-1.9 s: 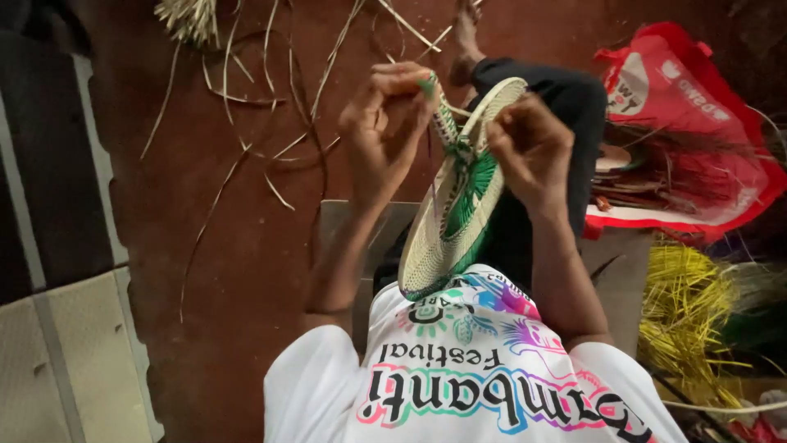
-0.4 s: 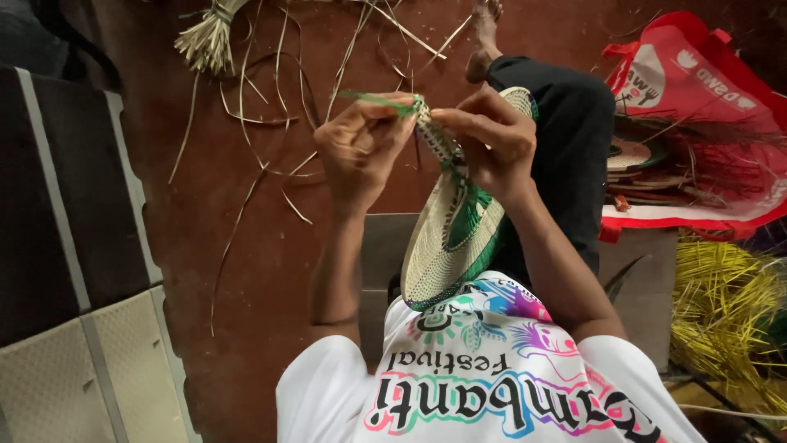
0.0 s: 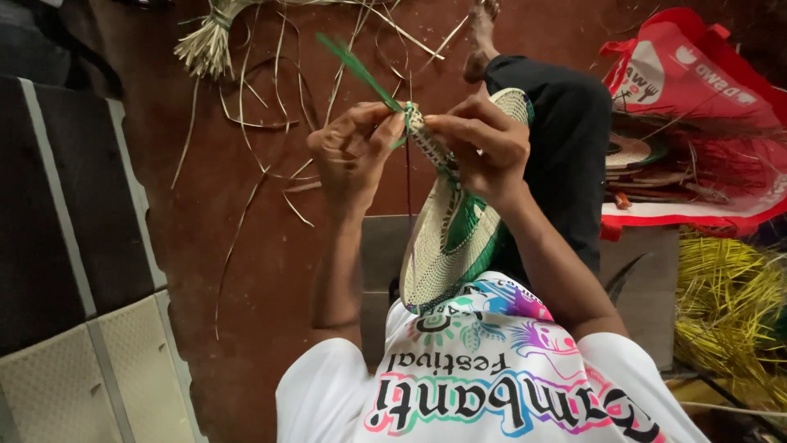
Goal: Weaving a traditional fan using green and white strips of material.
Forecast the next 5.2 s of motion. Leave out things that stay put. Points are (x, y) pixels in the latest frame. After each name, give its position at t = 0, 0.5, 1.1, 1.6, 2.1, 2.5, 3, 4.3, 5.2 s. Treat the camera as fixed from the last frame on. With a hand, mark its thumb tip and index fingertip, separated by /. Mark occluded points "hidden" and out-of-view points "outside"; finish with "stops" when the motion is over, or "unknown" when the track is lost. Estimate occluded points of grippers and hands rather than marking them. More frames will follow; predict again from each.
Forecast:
left hand: (400, 118)/(397, 112) (405, 117)/(400, 107) (408, 125)/(398, 104) (393, 114)/(392, 104) (402, 122)/(396, 116) (432, 156)/(421, 149) (395, 105)/(385, 103) (399, 103)/(389, 110) (393, 114)/(382, 117)
right hand: (439, 126)/(424, 125) (439, 121)/(426, 116) (438, 120)/(430, 110) (429, 129)/(422, 118) (424, 128)/(418, 117) (421, 129)/(415, 115) (424, 123)/(418, 112) (435, 121)/(418, 111) (414, 127)/(412, 108)

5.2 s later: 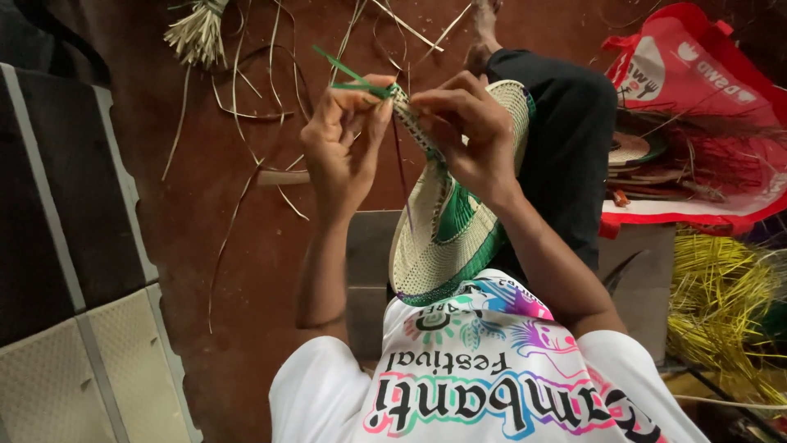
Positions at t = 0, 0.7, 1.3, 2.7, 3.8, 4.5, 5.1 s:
left hand: (392, 109)/(380, 111) (398, 128)/(392, 125) (387, 101)/(378, 90) (404, 114)/(392, 105) (401, 113)/(395, 95) (405, 106)/(400, 97) (400, 114)/(394, 95)
right hand: (414, 122)/(412, 102) (417, 142)/(414, 132) (435, 105)/(422, 104) (424, 127)/(435, 133) (433, 136)/(422, 114) (429, 126)/(426, 108) (431, 125)/(422, 116)

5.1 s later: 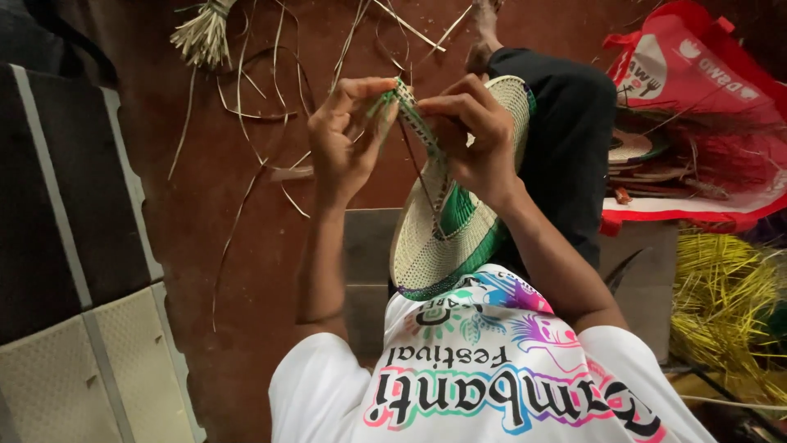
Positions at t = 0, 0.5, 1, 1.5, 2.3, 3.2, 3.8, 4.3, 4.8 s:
left hand: (397, 108)/(390, 89) (412, 124)/(406, 133) (390, 105)/(383, 97) (384, 106)/(376, 107) (407, 108)/(397, 105) (404, 102)/(393, 97) (402, 109)/(391, 98) (404, 102)/(393, 100) (409, 134)/(398, 132)
right hand: (428, 118)/(419, 109) (425, 126)/(407, 111) (423, 114)/(408, 107) (427, 120)/(411, 110) (411, 123)/(428, 113) (429, 131)/(428, 97) (444, 139)/(423, 110) (447, 125)/(430, 109) (442, 123)/(425, 105)

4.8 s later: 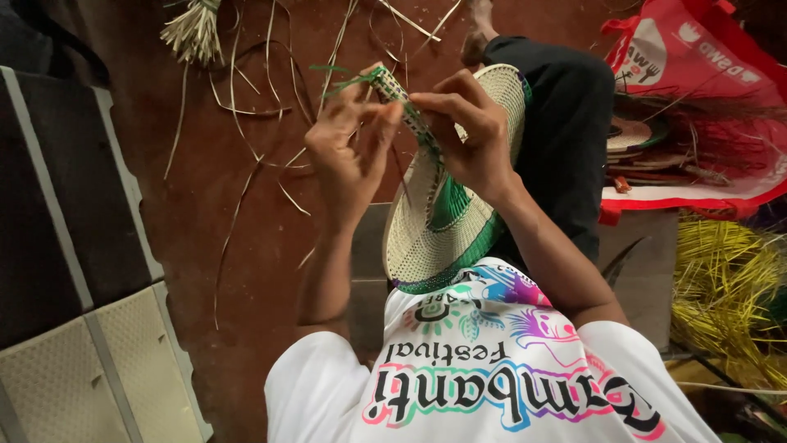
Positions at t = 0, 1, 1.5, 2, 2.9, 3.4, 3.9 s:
green and white woven fan: (446, 191) (447, 190) (446, 191) (445, 190) (453, 197) (461, 199) (460, 203)
left hand: (398, 130)/(387, 129) (385, 98)/(380, 95) (384, 103)/(378, 99) (386, 104)/(378, 101) (420, 116)/(397, 102) (424, 97)/(424, 75) (432, 100)/(433, 81)
right hand: (432, 118)/(412, 100) (429, 114)/(404, 99) (428, 115)/(402, 100) (439, 117)/(429, 102) (468, 131)/(458, 125) (466, 133)/(454, 98) (467, 133)/(448, 107)

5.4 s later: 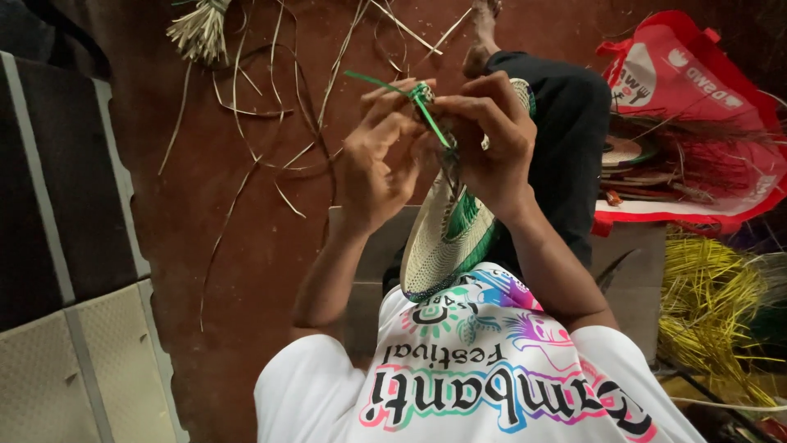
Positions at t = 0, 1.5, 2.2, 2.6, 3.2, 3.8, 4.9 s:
left hand: (438, 138)/(428, 144) (409, 91)/(399, 87) (430, 106)/(415, 98) (437, 114)/(421, 91) (437, 103)/(422, 96) (438, 100)/(420, 92) (459, 157)/(447, 152)
right hand: (434, 120)/(436, 103) (448, 119)/(441, 109) (462, 139)/(467, 133) (478, 192)/(486, 185) (465, 138)/(454, 108) (459, 125)/(451, 106) (455, 120)/(444, 105)

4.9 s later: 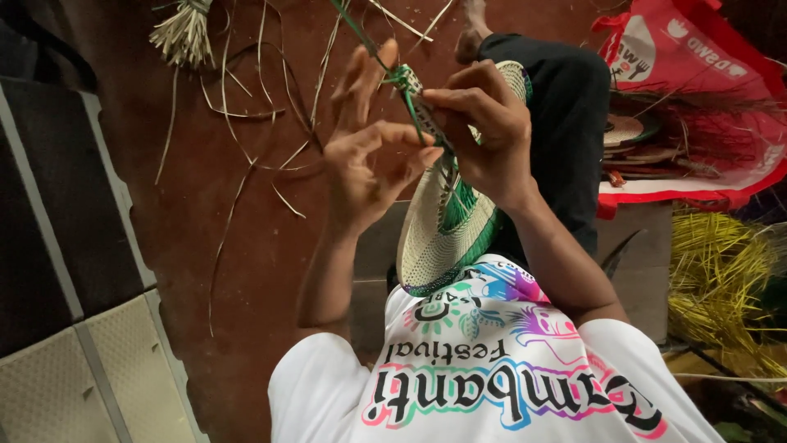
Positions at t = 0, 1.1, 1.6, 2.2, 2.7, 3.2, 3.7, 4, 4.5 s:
green and white woven fan: (455, 192) (458, 194) (459, 192) (469, 193) (460, 191) (468, 194) stops
left hand: (443, 153)/(431, 148) (397, 90)/(383, 97) (411, 97)/(403, 76) (432, 100)/(423, 101) (421, 109)/(412, 109) (424, 107)/(416, 108) (435, 113)/(421, 113) (433, 105)/(422, 106) (426, 115)/(414, 114)
right hand: (437, 114)/(423, 100) (439, 105)/(429, 99) (453, 117)/(457, 102) (433, 111)/(445, 109) (457, 155)/(460, 157) (475, 143)/(453, 125) (469, 129)/(454, 114) (464, 127)/(452, 113) (458, 115)/(451, 111)

